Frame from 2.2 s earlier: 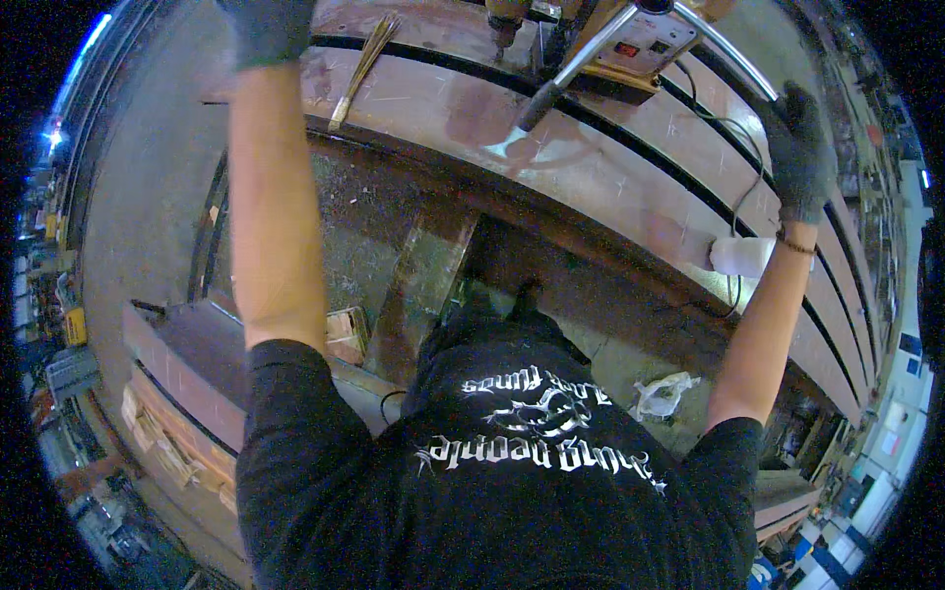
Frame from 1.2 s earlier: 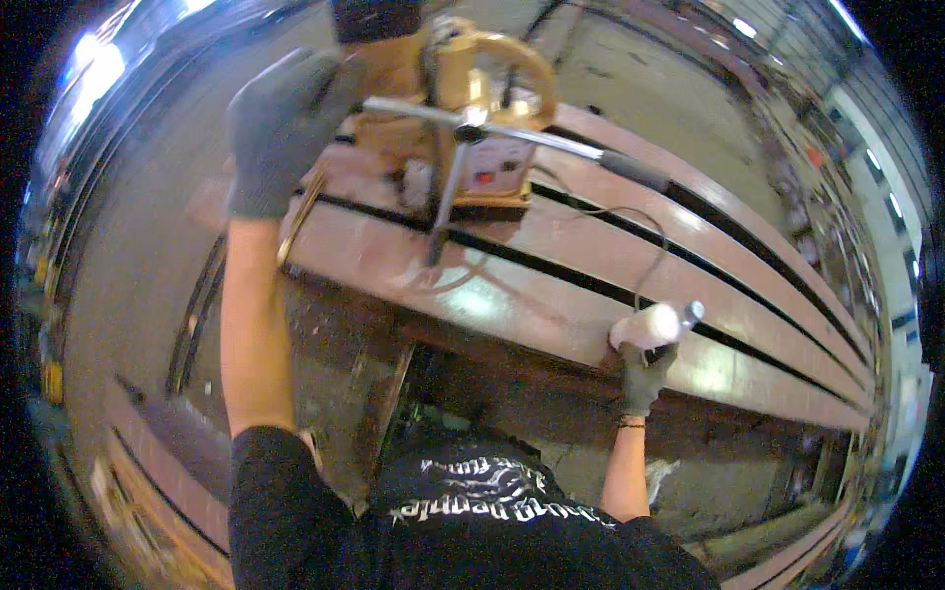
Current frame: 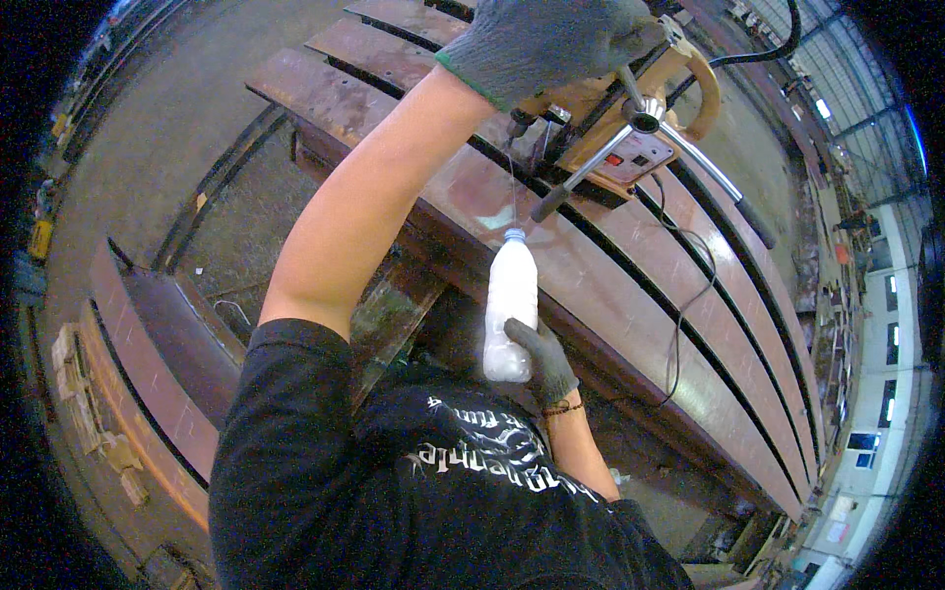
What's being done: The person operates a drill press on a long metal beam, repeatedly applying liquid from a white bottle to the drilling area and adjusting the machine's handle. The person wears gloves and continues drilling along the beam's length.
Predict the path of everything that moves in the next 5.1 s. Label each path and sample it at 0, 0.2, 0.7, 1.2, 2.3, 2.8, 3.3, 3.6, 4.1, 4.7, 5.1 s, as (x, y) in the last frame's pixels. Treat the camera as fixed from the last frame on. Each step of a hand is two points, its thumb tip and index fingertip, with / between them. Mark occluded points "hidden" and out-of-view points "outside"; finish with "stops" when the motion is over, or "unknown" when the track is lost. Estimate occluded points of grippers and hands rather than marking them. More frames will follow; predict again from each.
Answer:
white plastic bottle with blue cap: (511, 307) (516, 307) (519, 302) (509, 293) (544, 239) (572, 230) (589, 244) (589, 244) (616, 239) (513, 270) (515, 263)
three-spoke drill press feed handle: (645, 117) (655, 123) (662, 129) (633, 115) (607, 92) (604, 87) (618, 94) (608, 104) (615, 104) stops
left hand: (648, 28)/(618, 27) (667, 39)/(638, 37) (669, 52)/(649, 46) (580, 21)/(536, 18) outside outside outside (494, 104)/(495, 97) (613, 272)/(597, 211) (521, 253)/(528, 257) (519, 238)/(530, 249)
right hand: (509, 323)/(502, 310) (513, 324)/(510, 308) (515, 319)/(511, 303) (508, 294)/(501, 276) (510, 258)/(549, 224) (549, 247)/(587, 205) outside outside outside outside outside

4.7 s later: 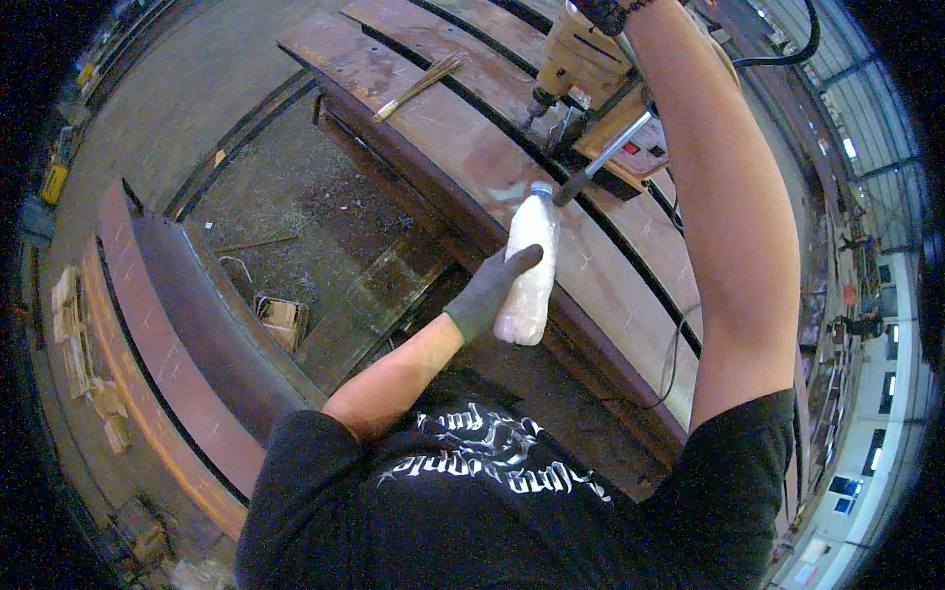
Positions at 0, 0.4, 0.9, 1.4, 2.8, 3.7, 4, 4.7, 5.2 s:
left hand: (538, 250)/(543, 256) (538, 234)/(547, 248) stops

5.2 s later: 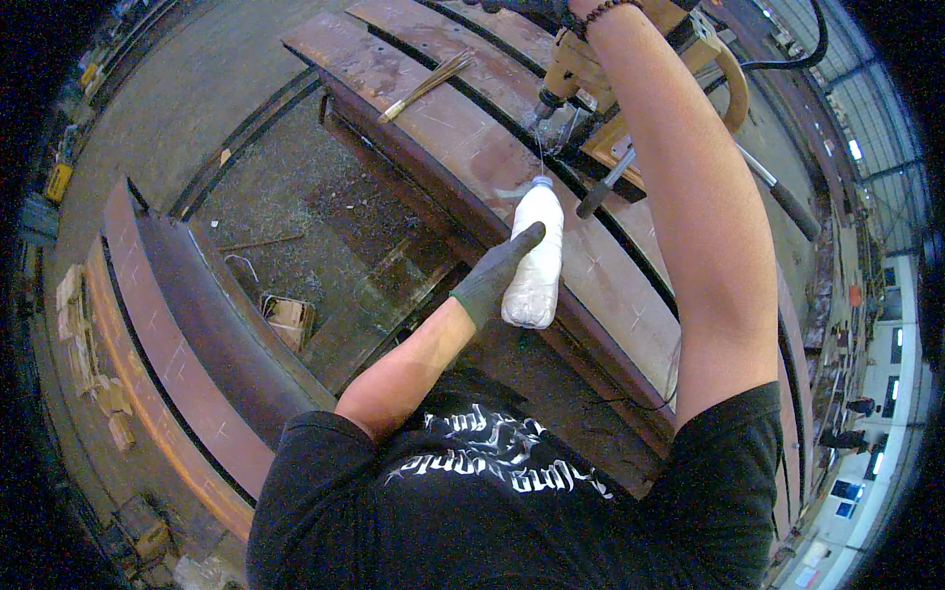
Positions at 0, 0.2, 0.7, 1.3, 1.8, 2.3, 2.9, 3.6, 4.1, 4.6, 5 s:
three-spoke drill press feed handle: (669, 111) (652, 102) (680, 101) (678, 103) (685, 112) (680, 105) stops
right hand: outside outside outside (425, 4)/outside (435, 7)/outside (449, 3)/outside (429, 1)/outside (423, 9)/outside stops

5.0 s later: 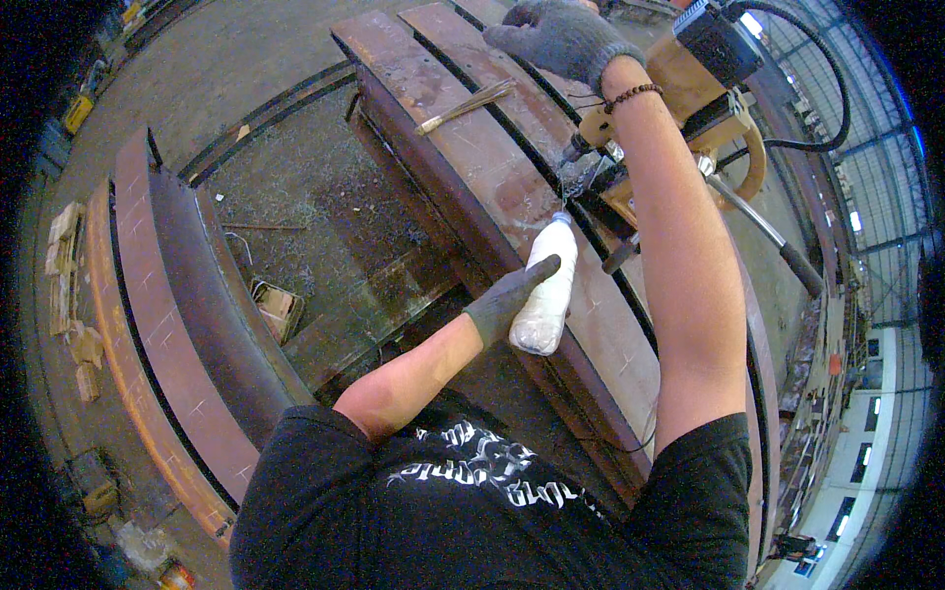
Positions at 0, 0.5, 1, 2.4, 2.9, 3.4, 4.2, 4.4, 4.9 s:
right hand: (492, 31)/(519, 26) (493, 30)/(519, 29) (488, 33)/(514, 30) (521, 25)/(552, 23) (522, 58)/(565, 71) (511, 53)/(554, 58) (508, 53)/(549, 61) stops

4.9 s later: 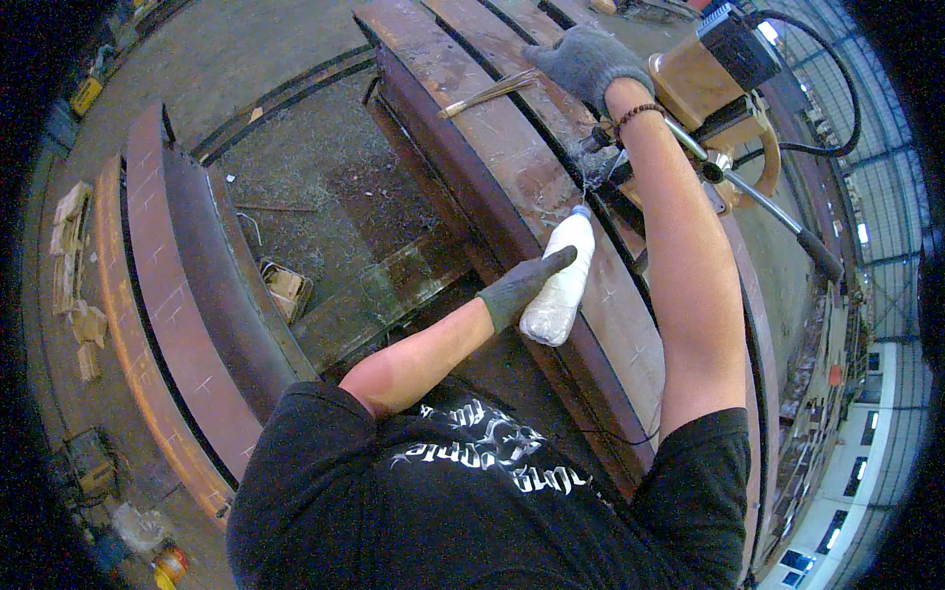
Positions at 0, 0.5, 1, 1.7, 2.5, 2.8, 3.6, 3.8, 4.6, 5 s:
white plastic bottle with blue cap: (560, 277) (560, 277) (559, 277) (560, 276) (563, 274) (564, 278) (661, 318) (681, 345) (673, 348) (670, 348)
left hand: (571, 249)/(578, 271) (569, 250)/(576, 273) (569, 250)/(578, 271) (572, 248)/(579, 272) (565, 249)/(574, 270) (569, 249)/(574, 267) (649, 346)/(648, 286) (654, 369)/(664, 312) (641, 367)/(650, 318) (634, 368)/(649, 310)
right hand: (526, 45)/(566, 54) (524, 47)/(566, 55) (519, 56)/(560, 61) (522, 55)/(561, 61) (521, 65)/(549, 67) (517, 72)/(538, 74) (721, 256)/(716, 254) (693, 252)/(690, 254) (668, 232)/(681, 201) (668, 225)/(677, 195)

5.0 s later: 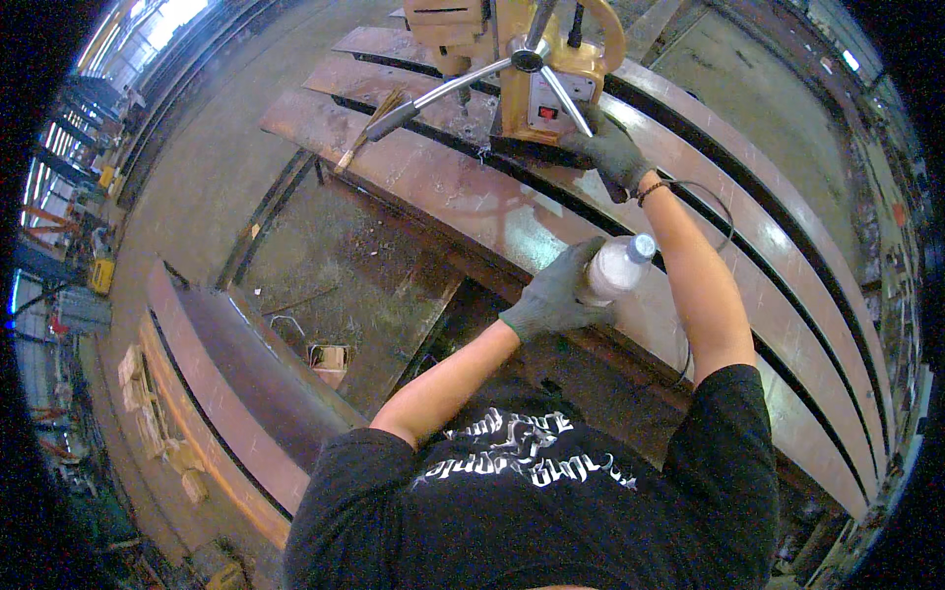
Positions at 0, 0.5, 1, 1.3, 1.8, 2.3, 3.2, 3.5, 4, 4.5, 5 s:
three-spoke drill press feed handle: (527, 58) (527, 58) (527, 58) (527, 58) (527, 58) (527, 58) (532, 54) (533, 56) (561, 65) (560, 67) (575, 71)
small straw brush: (368, 131) (364, 143) (397, 101) (430, 134) (506, 226) (339, 132) (381, 143) (405, 127) (435, 128) (440, 79) (379, 95)
left hand: (612, 308)/(601, 237) (370, 157)/(358, 146) (414, 149)/(408, 145) (434, 166)/(436, 156) (467, 262)/(474, 233) (339, 172)/(333, 152) (356, 171)/(352, 158) (379, 162)/(379, 148) (407, 123)/(420, 110) (414, 85)/(418, 81) (368, 123)/(371, 114)
right hand: (562, 140)/(563, 106) (554, 145)/(563, 107) (555, 152)/(566, 115) (558, 151)/(570, 114) (558, 152)/(570, 116) (570, 152)/(579, 122) (597, 142)/(615, 158) (630, 127)/(646, 131) (640, 150)/(644, 163) (631, 153)/(633, 163) (649, 157)/(655, 166)

